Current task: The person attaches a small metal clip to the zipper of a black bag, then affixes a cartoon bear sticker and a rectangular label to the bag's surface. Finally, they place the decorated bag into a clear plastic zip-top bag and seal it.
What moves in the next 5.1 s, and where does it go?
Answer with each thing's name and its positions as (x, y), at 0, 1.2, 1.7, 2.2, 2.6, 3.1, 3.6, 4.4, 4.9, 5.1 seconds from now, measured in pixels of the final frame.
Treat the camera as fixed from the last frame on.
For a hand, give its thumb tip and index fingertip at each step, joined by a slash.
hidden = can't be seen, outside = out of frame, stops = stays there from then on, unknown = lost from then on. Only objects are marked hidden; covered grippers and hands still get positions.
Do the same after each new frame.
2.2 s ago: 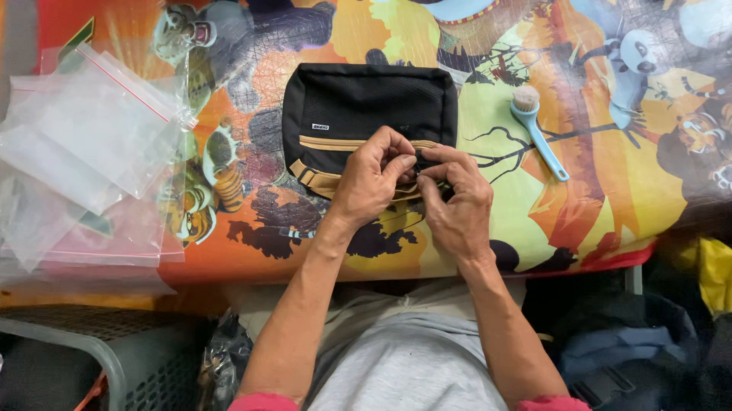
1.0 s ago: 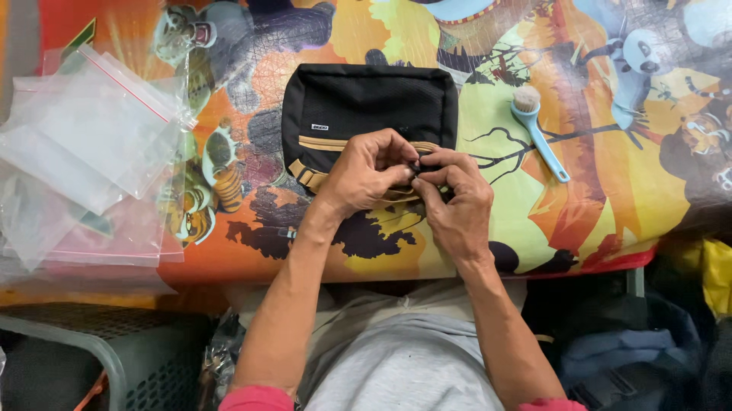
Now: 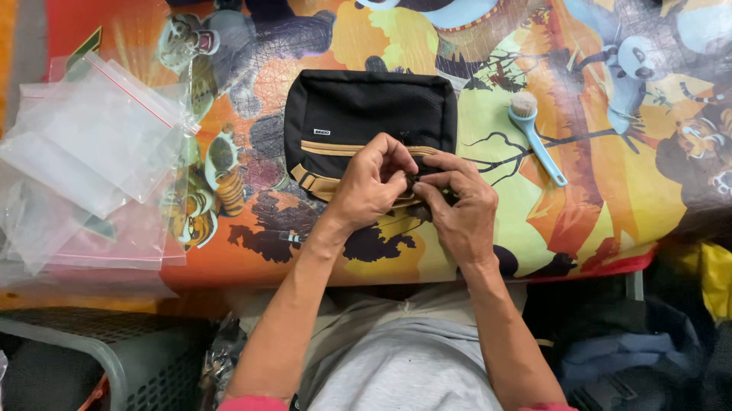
small metal chain clip: (411, 179) (403, 174) (411, 163) (404, 162) (411, 164) (412, 167) (407, 164) (421, 166) (415, 163) hidden
left hand: (406, 176)/(413, 161) (400, 169)/(401, 156) (402, 158)/(398, 157) (401, 159)/(396, 157) (403, 166)/(404, 163) (402, 167)/(403, 157) (402, 160)/(400, 143) (412, 157)/(401, 145) stops
right hand: (416, 183)/(420, 181) (412, 186)/(405, 185) (425, 165)/(420, 158) (411, 168)/(410, 164) (421, 158)/(417, 161) (422, 166)/(419, 164) (416, 166)/(410, 158) (441, 163)/(433, 161) (427, 168)/(422, 161) (431, 164)/(421, 162)

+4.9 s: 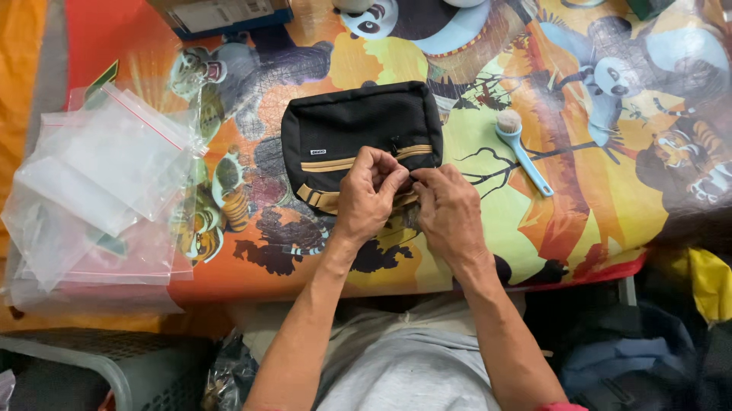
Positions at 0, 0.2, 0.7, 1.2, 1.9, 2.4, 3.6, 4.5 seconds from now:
cartoon bear tag: hidden hidden hidden hidden hidden hidden (253, 18) (385, 157)
left hand: (404, 171)/(396, 165) (404, 171)/(396, 165) (400, 167)/(390, 163) (400, 167)/(391, 165) (323, 60)/(317, 60) outside outside (380, 159)/(364, 169)

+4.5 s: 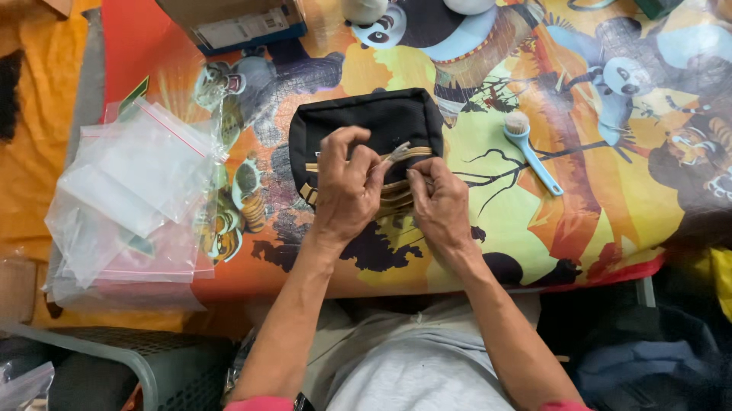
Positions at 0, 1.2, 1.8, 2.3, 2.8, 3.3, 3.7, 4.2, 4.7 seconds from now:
cartoon bear tag: (392, 155) (399, 173) (401, 177) (403, 180) (400, 182) (400, 158) (401, 155) stops
left hand: (388, 158)/(372, 167) (404, 170)/(412, 165) (402, 170)/(398, 148) (405, 167)/(403, 156) (399, 166)/(399, 152) (397, 161)/(413, 139) (409, 169)/(416, 167) (406, 174)/(408, 174) (403, 172)/(405, 171)
right hand: (418, 173)/(410, 174) (422, 166)/(417, 167) (423, 173)/(416, 170) (421, 172)/(414, 170) (421, 175)/(413, 173) (425, 171)/(416, 170) (425, 168)/(415, 172) (425, 187)/(416, 179) (414, 178)/(409, 172)

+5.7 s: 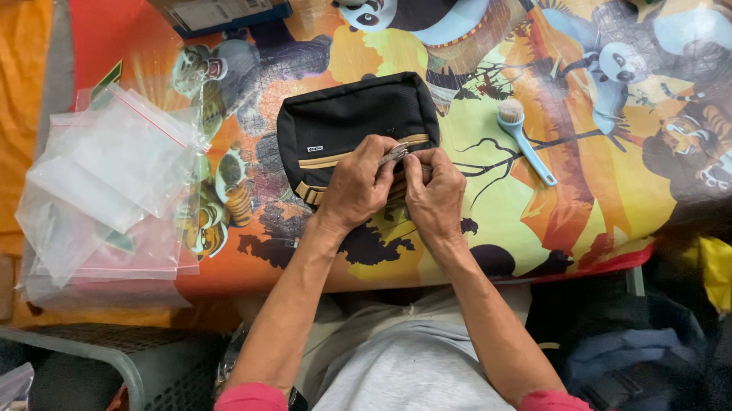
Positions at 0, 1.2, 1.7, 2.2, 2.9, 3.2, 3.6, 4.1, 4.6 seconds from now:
left hand: (391, 160)/(397, 152) (400, 160)/(398, 149) (403, 152)/(400, 138) (403, 157)/(407, 159) (391, 194)/(402, 159) (398, 175)/(403, 159) (407, 165)/(406, 164) stops
right hand: (410, 154)/(408, 158) (420, 160)/(412, 160) (420, 160)/(412, 159) (412, 164)/(408, 167) (416, 167)/(410, 165) (417, 162)/(411, 167) (420, 180)/(412, 168) (420, 184)/(408, 171) (424, 166)/(420, 161)

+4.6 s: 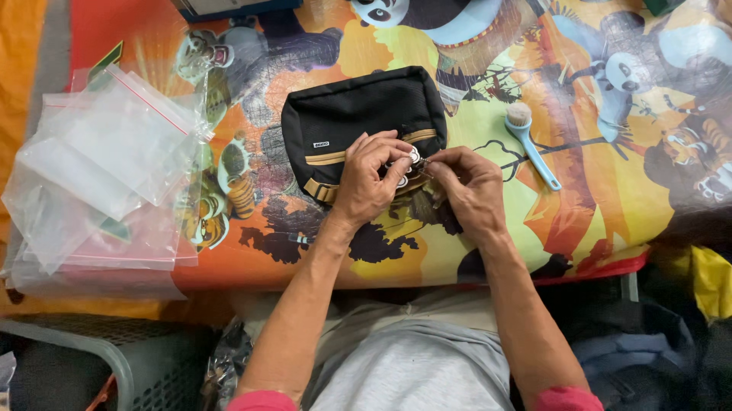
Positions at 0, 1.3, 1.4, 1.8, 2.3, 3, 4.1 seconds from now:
left hand: (412, 160)/(411, 163) (403, 170)/(408, 167) (406, 176)/(409, 166) (410, 164)/(412, 164) (406, 159)/(409, 161) (415, 163)/(418, 158) (413, 177)/(415, 167)

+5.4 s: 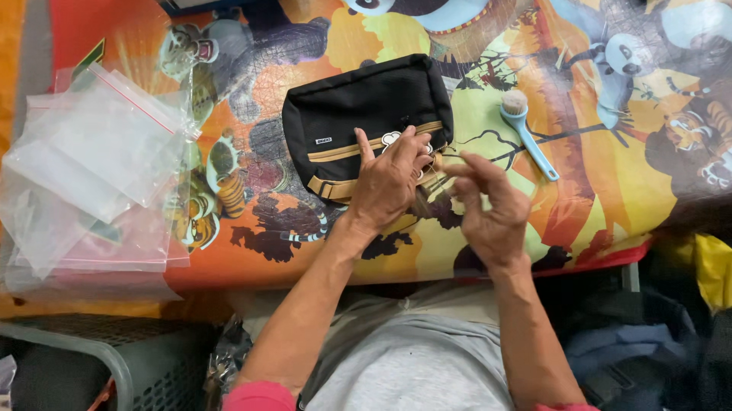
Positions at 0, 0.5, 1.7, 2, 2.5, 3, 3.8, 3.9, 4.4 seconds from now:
small metal chain clip: (438, 163) hidden (433, 170) (436, 164) (433, 158) (430, 158) (426, 158) (428, 156) (431, 147)
right hand: (455, 182)/(458, 153) (431, 160)/(431, 138) (426, 182)/(436, 178) (441, 163)/(435, 156) (424, 178)/(424, 168) (424, 174)/(425, 171) (430, 159)/(429, 155) (430, 161)/(430, 155) (433, 160)/(432, 160)

